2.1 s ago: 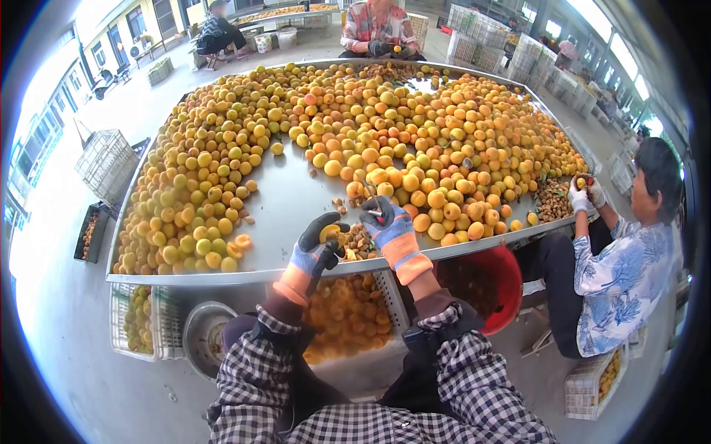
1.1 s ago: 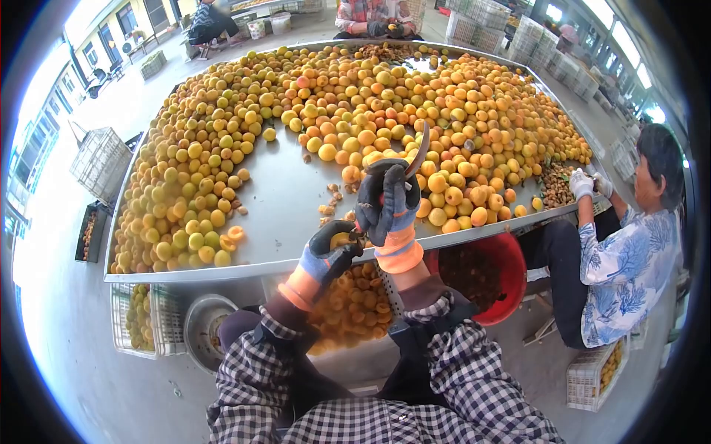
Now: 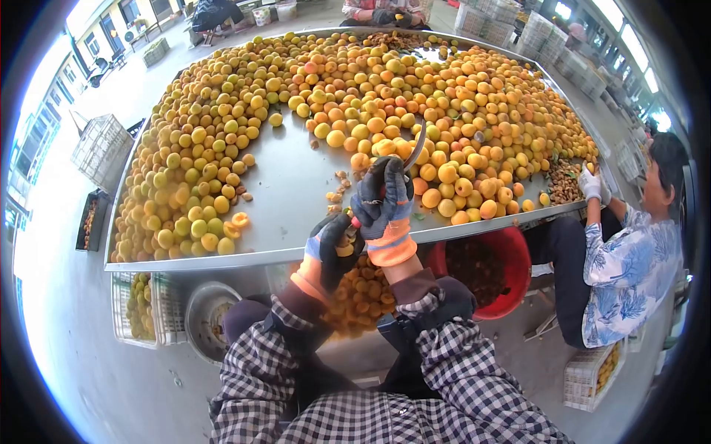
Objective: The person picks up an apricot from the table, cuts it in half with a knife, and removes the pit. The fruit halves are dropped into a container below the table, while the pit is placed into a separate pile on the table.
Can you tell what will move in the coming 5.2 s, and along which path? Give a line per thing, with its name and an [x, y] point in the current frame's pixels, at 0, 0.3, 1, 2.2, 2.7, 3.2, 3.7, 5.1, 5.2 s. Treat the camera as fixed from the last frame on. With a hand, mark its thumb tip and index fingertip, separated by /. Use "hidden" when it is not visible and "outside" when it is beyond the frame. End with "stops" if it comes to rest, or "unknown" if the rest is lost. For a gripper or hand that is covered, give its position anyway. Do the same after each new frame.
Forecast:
curved knife with red handle: [407, 166] [409, 170] [342, 189] hidden [371, 199] [383, 186] [356, 217] [338, 222] [341, 222]
cut apricot half: [345, 244] [343, 247] [330, 203] hidden hidden hidden hidden hidden hidden
orange apricot: [431, 199] [431, 199] [431, 199] [430, 199] [347, 220] [344, 208] [322, 207] [324, 215] [328, 213]
left hand: [357, 237]/[356, 221] [361, 244]/[365, 225] [323, 189]/[331, 182] [371, 251]/[379, 240] [361, 235]/[351, 201] [350, 227]/[342, 203] [334, 219]/[324, 191] [332, 230]/[329, 203] [331, 227]/[331, 200]
right hand: [399, 161]/[379, 168] [404, 166]/[384, 174] [332, 213]/[336, 198] [433, 199]/[440, 187] [356, 222]/[359, 215] [355, 216]/[358, 196] [360, 235]/[357, 217] [343, 247]/[344, 227] [345, 246]/[349, 220]

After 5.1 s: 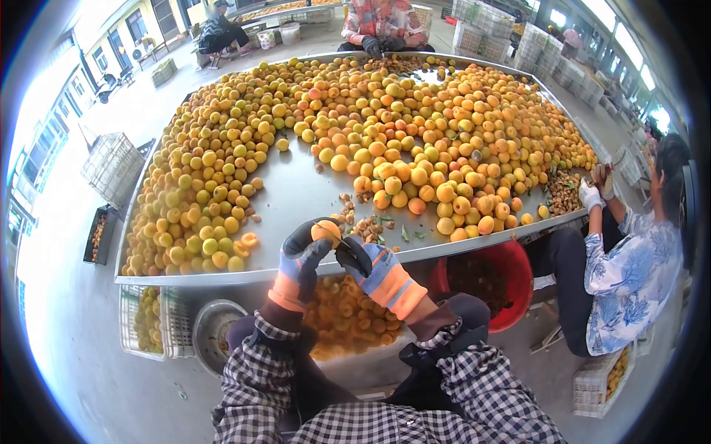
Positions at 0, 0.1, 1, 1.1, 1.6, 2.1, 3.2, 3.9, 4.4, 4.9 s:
curved knife with red handle: [340, 241] [343, 241] [341, 240] [340, 235] [334, 223] [331, 223] [335, 229] [352, 262] [355, 220] [419, 193]
orange apricot: [325, 233] [327, 232] [330, 236] [331, 233] [337, 231] [335, 231] [340, 232] [312, 229] [340, 234] [342, 240]
left hand: [334, 248]/[332, 224] [333, 245]/[333, 221] [332, 240]/[339, 222] [325, 233]/[341, 221] [328, 227]/[351, 225] [314, 218]/[345, 243] [345, 231]/[359, 235] [312, 230]/[322, 216] [346, 241]/[346, 224] [345, 248]/[353, 231]
right hand: [346, 264]/[346, 246] [346, 262]/[351, 239] [336, 262]/[338, 246] [335, 259]/[337, 245] [337, 259]/[342, 244] [337, 255]/[342, 246] [341, 255]/[344, 229] [360, 287]/[344, 258] [349, 238]/[351, 225] [391, 195]/[389, 184]

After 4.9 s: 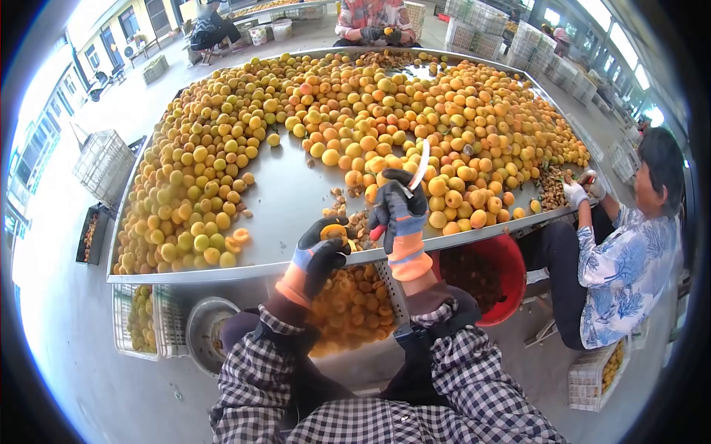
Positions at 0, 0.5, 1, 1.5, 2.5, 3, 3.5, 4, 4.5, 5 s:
curved knife with red handle: [412, 185] [410, 192] [408, 184] [409, 201] [412, 196] [414, 193] [374, 207] [354, 228] [349, 238] [339, 234]
orange apricot: [334, 233] [345, 239] [347, 244] [351, 240] hidden hidden hidden hidden hidden hidden
yellow apricot: [438, 220] [438, 220] [438, 220] [438, 220] [436, 218] [389, 214] [341, 229] [327, 221] [323, 226] [324, 228]
left hand: [338, 241]/[345, 224] [356, 246]/[359, 233] [359, 248]/[358, 236] [362, 239]/[359, 230] [363, 257]/[367, 248] [355, 246]/[355, 226] [353, 243]/[344, 216] [338, 232]/[329, 207] [332, 240]/[328, 213] [332, 238]/[333, 216]
right hand: [383, 187]/[381, 176] [384, 188]/[380, 173] [392, 181]/[378, 178] [399, 187]/[390, 191] [434, 216]/[443, 205] [393, 221]/[398, 208] [354, 234]/[354, 212] [352, 239]/[356, 228] [346, 249]/[349, 237] [341, 254]/[338, 244]

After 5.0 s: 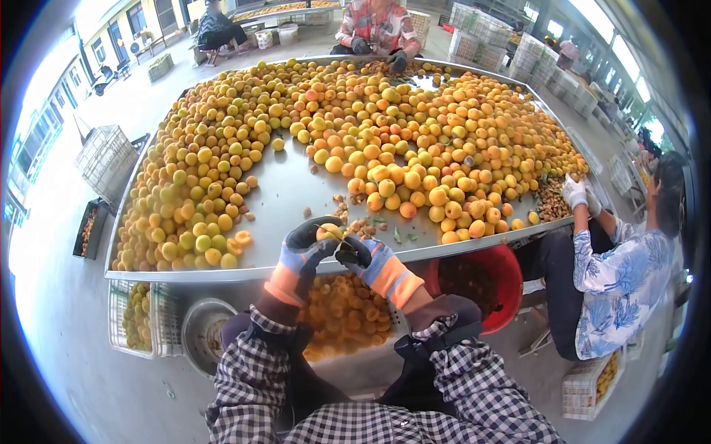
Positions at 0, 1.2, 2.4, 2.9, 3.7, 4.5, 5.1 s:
curved knife with red handle: [342, 240] [338, 233] [339, 228] [335, 222] [335, 221] [374, 214] [434, 202]
yellow apricot: [329, 233] [328, 228] [331, 225] [335, 223] [341, 227] [333, 232] [352, 247]
left hand: [336, 243]/[337, 222] [332, 236]/[335, 218] [338, 234]/[337, 218] [325, 215]/[347, 223] [342, 228]/[348, 230] [332, 237]/[340, 217] [362, 260]/[364, 238]
right hand: [343, 259]/[340, 249] [339, 256]/[336, 239] [340, 252]/[341, 238] [344, 254]/[352, 237] [338, 252]/[331, 228] [358, 235]/[360, 208] [416, 193]/[405, 191]

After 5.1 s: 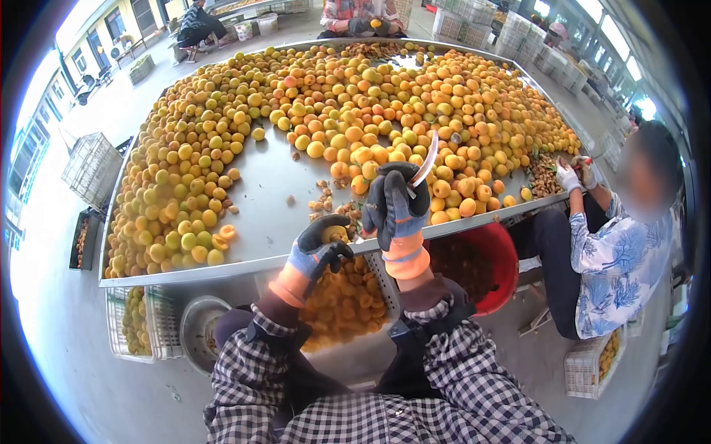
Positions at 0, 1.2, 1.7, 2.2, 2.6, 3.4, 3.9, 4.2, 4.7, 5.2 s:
curved knife with red handle: [416, 181] [403, 180] [399, 177] [394, 188] [392, 191] [413, 162] [322, 196] [331, 196] [358, 187] [389, 178]
yellow apricot: [334, 234] [347, 243] [342, 241] [346, 241] [341, 236] [331, 227] hidden hidden hidden hidden
large yellow-orange apricot: [441, 188] [441, 188] [441, 188] [441, 188] [441, 188] [441, 188] [441, 188] [441, 188] [426, 176] [356, 190]
left hand: [345, 247]/[346, 223] [350, 251]/[354, 230] [354, 245]/[352, 226] [352, 246]/[351, 228] [355, 251]/[354, 227] [330, 204]/[337, 216] [330, 214]/[327, 209] [329, 216]/[329, 211] [349, 271]/[352, 263] [338, 236]/[336, 202]
right hand: [395, 173]/[384, 171] [390, 174]/[378, 174] [387, 173]/[371, 177] [381, 178]/[375, 183] [379, 184]/[372, 193] [395, 157]/[389, 165] [327, 227]/[325, 205] [327, 209]/[336, 203] [424, 182]/[438, 163] [370, 198]/[376, 190]

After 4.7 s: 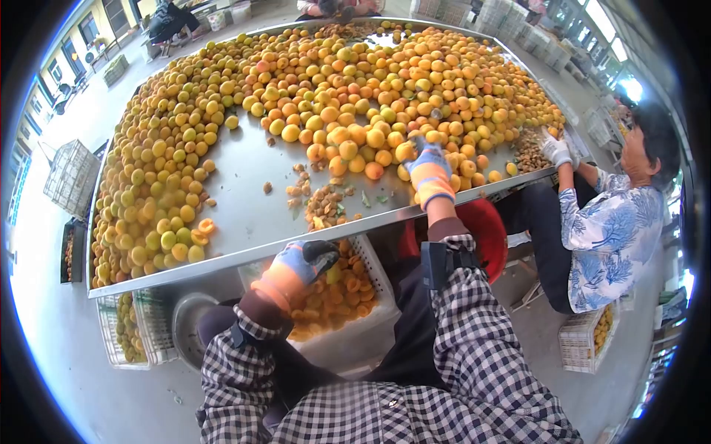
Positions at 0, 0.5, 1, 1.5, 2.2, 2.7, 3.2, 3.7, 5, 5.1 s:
curved knife with red handle: [336, 169] [367, 157] [317, 184] [299, 203] [302, 212] [304, 217] [312, 205] [323, 188] hidden hidden
large yellow-orange apricot: [407, 152] [342, 171] [285, 196] [265, 199] [275, 193] [294, 191] [302, 186] [322, 169] [301, 185] [303, 184]
left hand: [331, 257]/[334, 248] [317, 222]/[312, 185] [294, 210]/[281, 178] [282, 210]/[275, 178] [287, 198]/[283, 177] [299, 193]/[300, 173] [310, 194]/[305, 172] [325, 167]/[330, 157] [316, 184]/[315, 171] [316, 185]/[315, 171]
right hand: [405, 160]/[418, 140] [348, 179]/[355, 170] [309, 203]/[307, 207] [305, 229]/[303, 218] [307, 238]/[303, 219] [305, 243]/[300, 218] [321, 233]/[317, 203] [331, 217]/[326, 189] [325, 219]/[327, 183] [329, 227]/[331, 186]

